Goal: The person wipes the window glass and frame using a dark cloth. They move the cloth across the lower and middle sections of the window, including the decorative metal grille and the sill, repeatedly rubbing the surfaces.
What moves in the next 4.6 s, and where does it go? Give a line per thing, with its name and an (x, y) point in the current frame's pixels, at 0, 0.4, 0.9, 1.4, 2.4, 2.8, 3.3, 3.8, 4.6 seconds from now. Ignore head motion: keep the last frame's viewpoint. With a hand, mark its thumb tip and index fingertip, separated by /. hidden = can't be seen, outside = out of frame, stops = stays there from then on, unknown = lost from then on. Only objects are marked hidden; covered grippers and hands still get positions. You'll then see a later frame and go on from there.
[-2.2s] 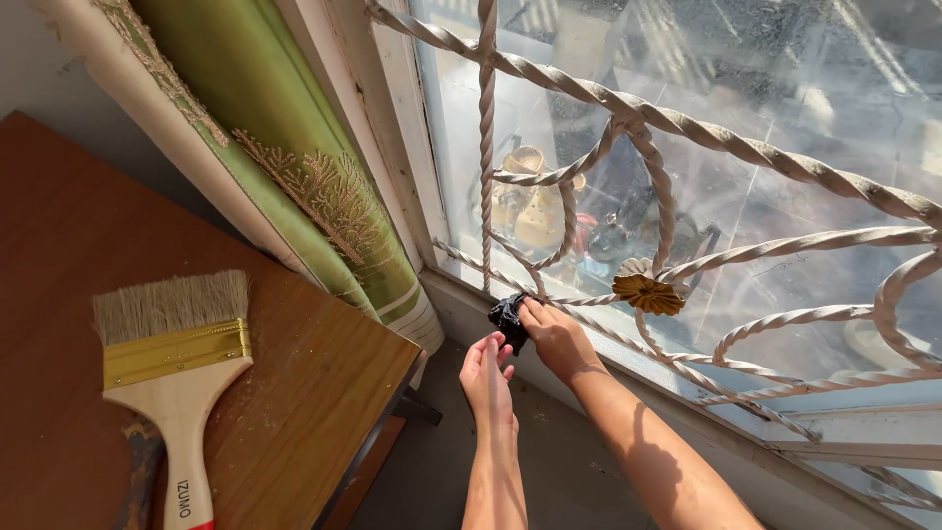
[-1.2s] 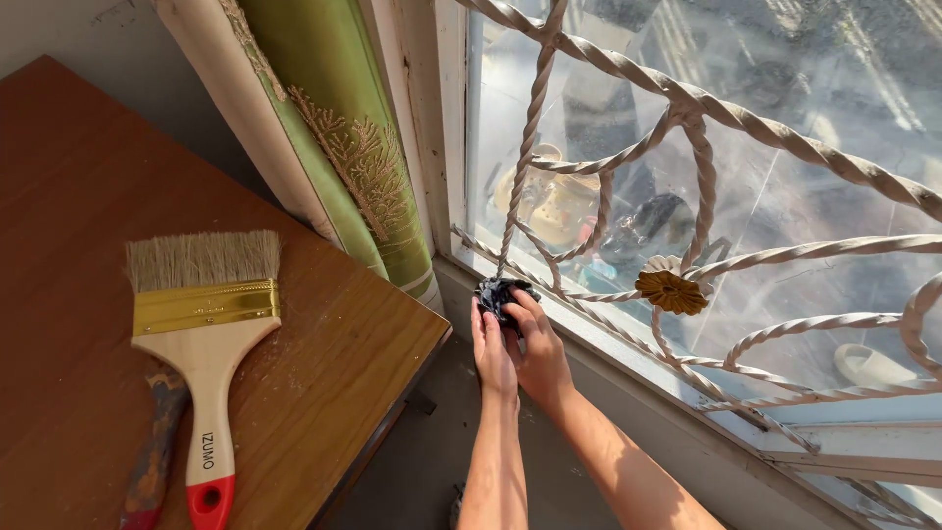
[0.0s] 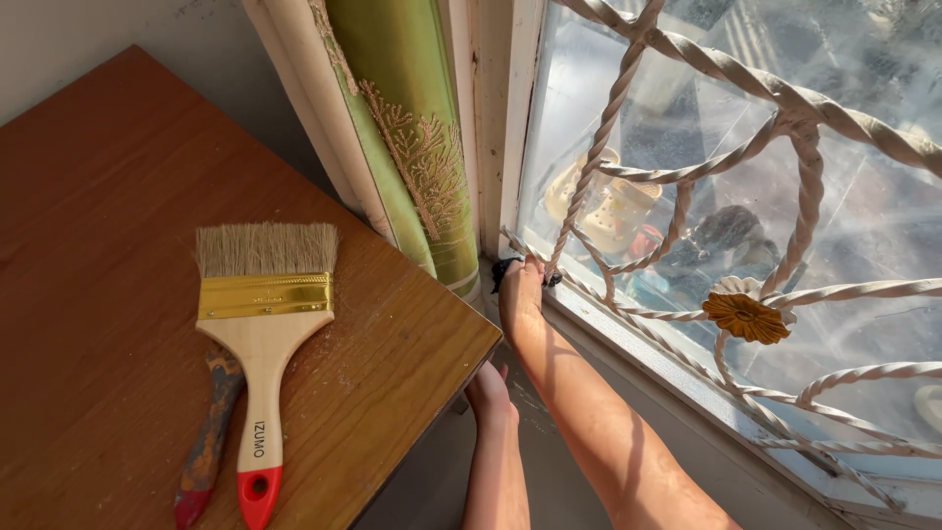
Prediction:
dark patterned cloth: (509, 271) (534, 342) (553, 311) (567, 323) (816, 526) (765, 482) (782, 470) (770, 520) (806, 489)
left hand: (469, 342)/(470, 337) (500, 337)/(513, 333) (509, 337)/(525, 333) (525, 340)/(544, 339) (698, 472)/(698, 463) (761, 496)/(762, 485) (767, 490)/(759, 468) (780, 448)/(754, 442) (779, 489)/(757, 481)
right hand: (519, 278)/(514, 280) (540, 348)/(545, 343) (553, 345)/(559, 306) (582, 332)/(581, 331) (870, 528)/(890, 503) (765, 448)/(815, 442) (794, 478)/(819, 445) (784, 451)/(791, 450) outside/(815, 500)

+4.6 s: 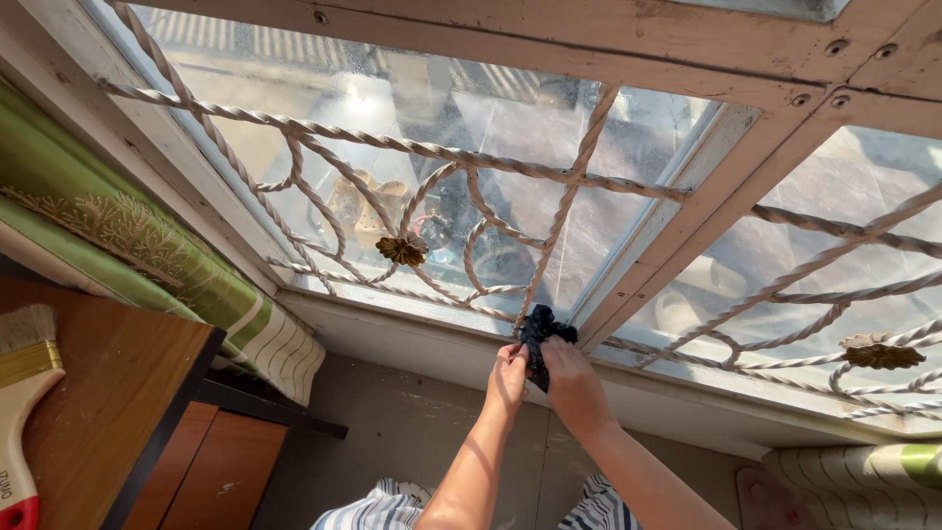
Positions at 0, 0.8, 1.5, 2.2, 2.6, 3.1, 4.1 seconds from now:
dark patterned cloth: (542, 339) (532, 306) (548, 222) (574, 155) (539, 208) (507, 276) (486, 256)
left hand: (527, 348)/(525, 351) (476, 289)/(467, 275) (520, 207)/(493, 194) (556, 190)/(559, 174) (521, 241)/(529, 235) (499, 292)/(501, 295) (463, 226)/(451, 230)
right hand: (553, 361)/(542, 341) (600, 306)/(595, 291) (573, 216)/(583, 205) (574, 187)/(571, 156) (541, 246)/(528, 232) (518, 300)/(518, 297) (511, 227)/(512, 199)

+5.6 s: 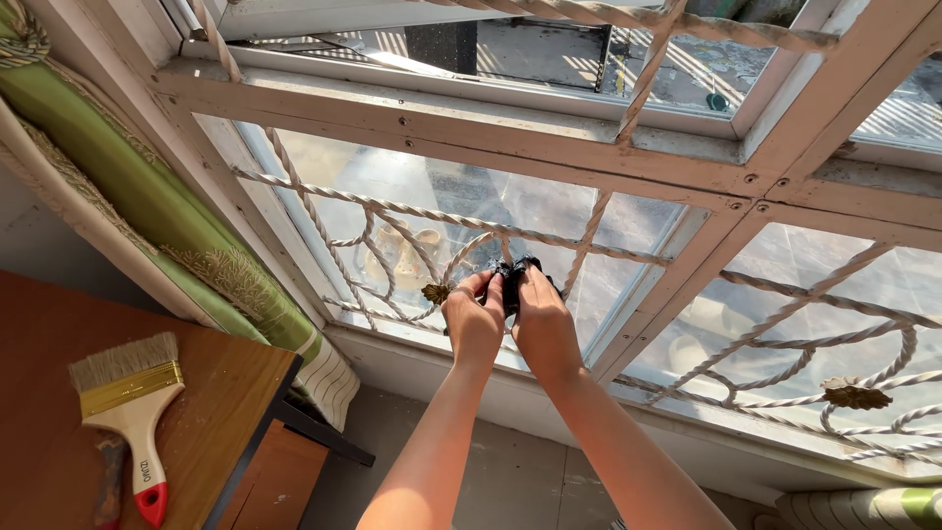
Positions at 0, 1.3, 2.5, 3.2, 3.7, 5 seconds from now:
dark patterned cloth: (514, 283) (552, 295) (520, 263) (361, 223) (510, 239) (507, 260)
left hand: (499, 278)/(493, 274) (528, 283)/(531, 268) (511, 238)/(515, 215) (351, 203)/(355, 185) (505, 255)/(513, 240) (510, 256)/(492, 248)
right hand: (523, 301)/(521, 271) (578, 298)/(573, 286) (535, 233)/(532, 223) (364, 195)/(366, 185) (534, 255)/(525, 241) (592, 257)/(588, 247)

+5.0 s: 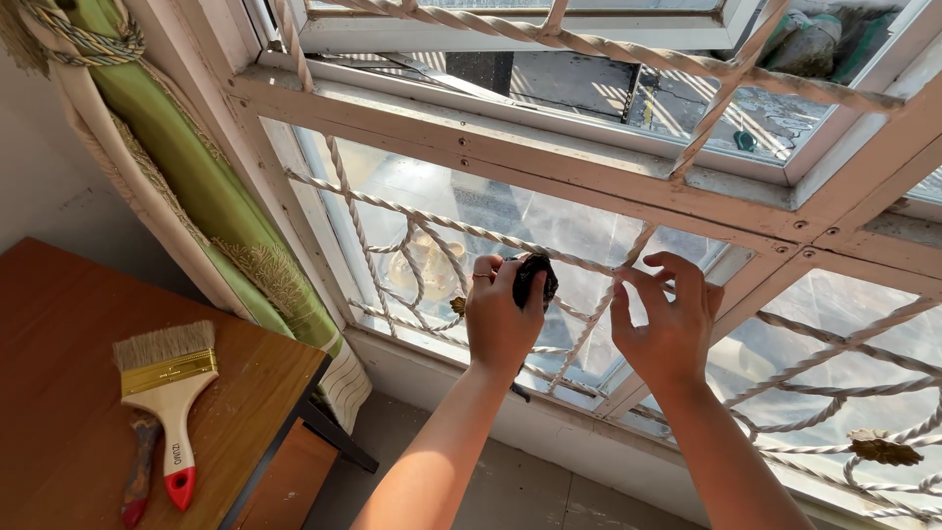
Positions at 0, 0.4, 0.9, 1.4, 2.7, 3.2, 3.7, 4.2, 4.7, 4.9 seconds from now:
dark patterned cloth: (537, 280) (548, 272) (530, 279) (575, 321) (454, 264) (354, 185) (307, 177) (297, 177) (319, 166) (405, 204)
left hand: (540, 277)/(523, 267) (541, 251)/(532, 243) (521, 295)/(527, 288) (580, 302)/(580, 289) (434, 253)/(425, 252) (357, 185)/(345, 181) (296, 176)/(290, 157) (264, 141)/(249, 130) (302, 161)/(288, 169) (360, 162)/(341, 175)
right hand: (623, 284)/(620, 274) (615, 288)/(613, 271) (603, 304)/(618, 276) (598, 300)/(616, 276) (608, 303)/(621, 279) (493, 271)/(496, 227) (498, 274)/(499, 226) (494, 274)/(501, 228) (494, 275)/(499, 229) (495, 286)/(498, 230)

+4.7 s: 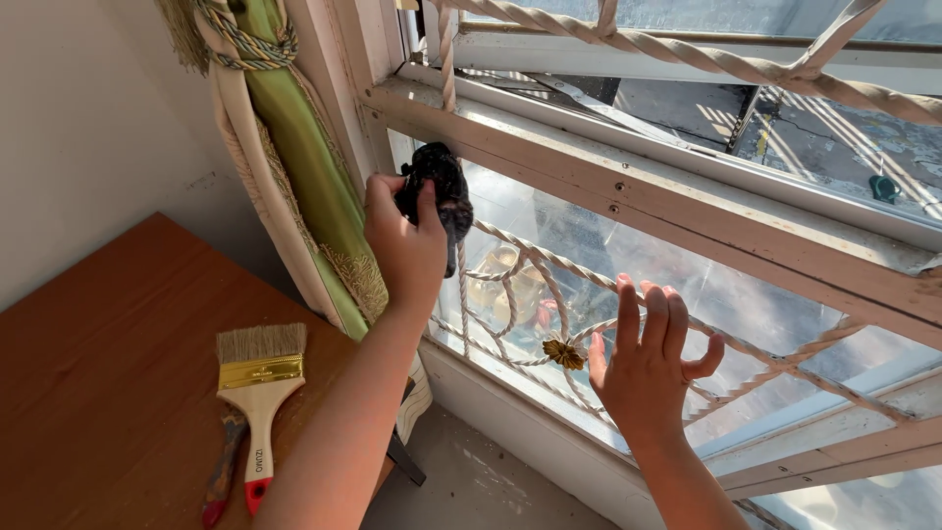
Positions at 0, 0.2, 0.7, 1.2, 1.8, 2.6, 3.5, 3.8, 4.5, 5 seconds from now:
dark patterned cloth: (440, 191) (517, 237) (590, 253) (759, 330) (514, 203) (752, 411) (679, 460) (682, 518) (649, 491) (558, 449)
left hand: (423, 184)/(408, 192) (479, 188)/(454, 198) (592, 223)/(583, 214) (754, 303)/(763, 291) (513, 207)/(503, 181) (697, 436)/(703, 406) (616, 517)/(616, 512) outside (555, 485)/(560, 483) (501, 421)/(506, 416)
right hand: (608, 331)/(628, 285) (606, 343)/(628, 286) (636, 437)/(629, 416) (700, 449)/(691, 438) (679, 439)/(670, 427) (758, 463)/(785, 427) outside/(679, 529) (682, 519)/(704, 529) (625, 504)/(629, 480) (511, 418)/(514, 418)

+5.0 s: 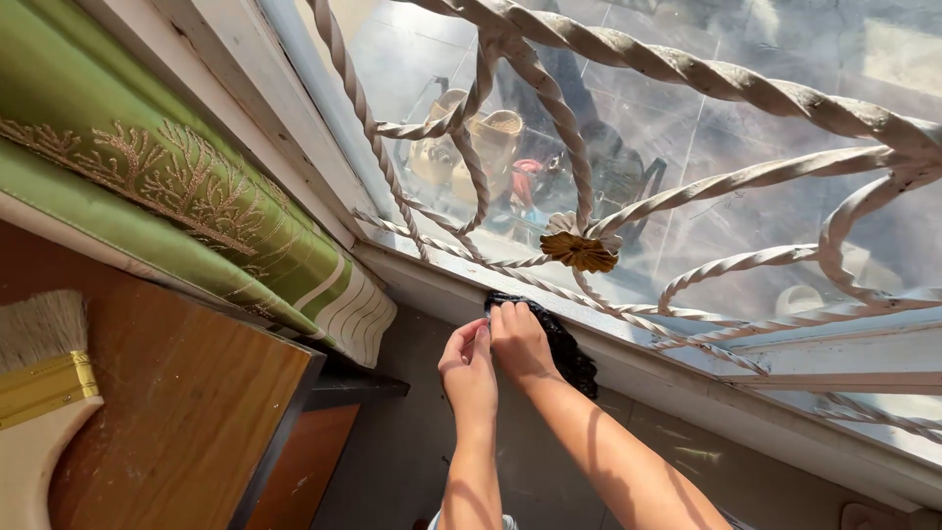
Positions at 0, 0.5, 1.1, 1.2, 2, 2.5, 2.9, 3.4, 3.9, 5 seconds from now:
dark patterned cloth: (556, 342) (550, 359) (460, 279) (395, 263) (387, 232) (416, 233) (409, 280) (492, 331) (503, 336) (438, 278)
left hand: (482, 329)/(486, 321) (450, 325)/(454, 316) (414, 330)/(418, 322) (400, 335)/(406, 326) (378, 350)/(365, 353) (376, 351)/(369, 349) (400, 328)/(408, 319) (472, 316)/(467, 298) (467, 322)/(470, 313) (439, 319)/(435, 307)
right hand: (493, 315)/(497, 313) (576, 348)/(577, 336) (473, 295)/(463, 299) (414, 274)/(395, 262) (391, 275)/(396, 223) (399, 255)/(411, 226) (438, 302)/(417, 262) (529, 325)/(522, 317) (535, 323)/(533, 323) (438, 277)/(444, 242)

